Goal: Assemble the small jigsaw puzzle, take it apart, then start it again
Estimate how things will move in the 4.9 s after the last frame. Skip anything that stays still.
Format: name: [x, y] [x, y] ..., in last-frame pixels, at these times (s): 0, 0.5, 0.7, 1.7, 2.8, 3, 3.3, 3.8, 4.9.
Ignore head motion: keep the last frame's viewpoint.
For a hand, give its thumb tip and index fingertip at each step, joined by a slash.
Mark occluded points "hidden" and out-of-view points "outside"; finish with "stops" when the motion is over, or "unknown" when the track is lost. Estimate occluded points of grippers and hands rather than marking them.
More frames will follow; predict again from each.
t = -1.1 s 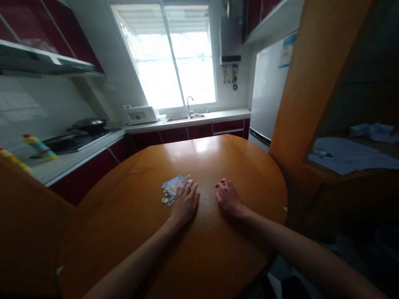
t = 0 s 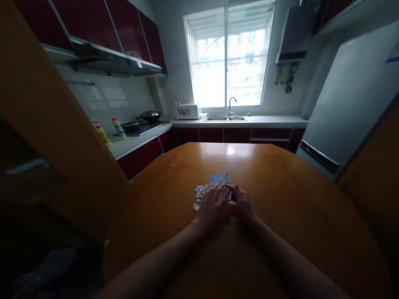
small puzzle picture sheet: [219, 183] [250, 178] [248, 178] [249, 178] [257, 175] [247, 177] [236, 179] [217, 182] [169, 183]
left hand: [225, 200]/[228, 189] [229, 196]/[232, 188] [217, 200]/[220, 191] [211, 204]/[214, 194] unknown
right hand: [235, 185]/[224, 186] [264, 177]/[255, 177] [259, 177]/[252, 178] [258, 178]/[252, 178] [268, 172]/[258, 176] unknown

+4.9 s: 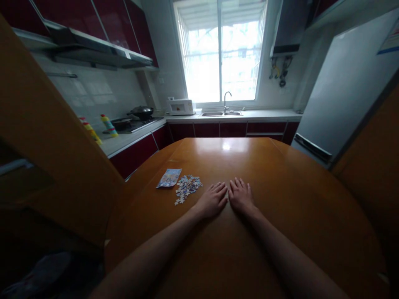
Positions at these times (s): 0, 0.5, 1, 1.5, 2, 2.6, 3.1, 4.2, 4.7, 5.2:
small puzzle picture sheet: [169, 178] [169, 178] [169, 178] [169, 178] [169, 178] [230, 177] [273, 179] [278, 181] stops
pile of jigsaw pieces: [188, 188] [191, 189] [211, 201] [220, 211] [223, 216] stops
left hand: [228, 200]/[229, 187] [196, 180]/[195, 174] [218, 198]/[220, 189] [222, 202]/[222, 191] [188, 184]/[188, 173] [224, 188]/[228, 183] [211, 186]/[213, 184] [211, 191]/[214, 190] stops
right hand: [230, 189]/[230, 180] [229, 191]/[230, 182] [236, 182]/[232, 180] [224, 199]/[220, 190] [240, 198]/[234, 188] [243, 192]/[235, 182] [282, 177]/[276, 185] [246, 193]/[238, 184] [250, 192]/[240, 185] [250, 193]/[240, 188]

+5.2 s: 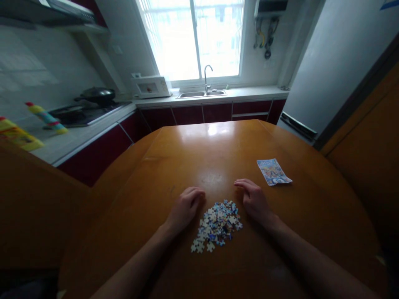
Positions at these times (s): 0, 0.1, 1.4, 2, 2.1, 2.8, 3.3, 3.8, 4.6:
left hand: [200, 195]/[205, 196] [199, 196]/[206, 194] [197, 197]/[204, 198] [205, 207]/[206, 205] [207, 219]/[205, 215] [202, 209]/[196, 213] [202, 211]/[202, 214] [202, 223]/[202, 225] [194, 219]/[189, 228]
right hand: [245, 191]/[233, 186] [246, 191]/[233, 187] [246, 192]/[233, 187] [238, 188]/[231, 187] [237, 186]/[230, 185] [236, 182]/[230, 181] [232, 190]/[225, 191] stops

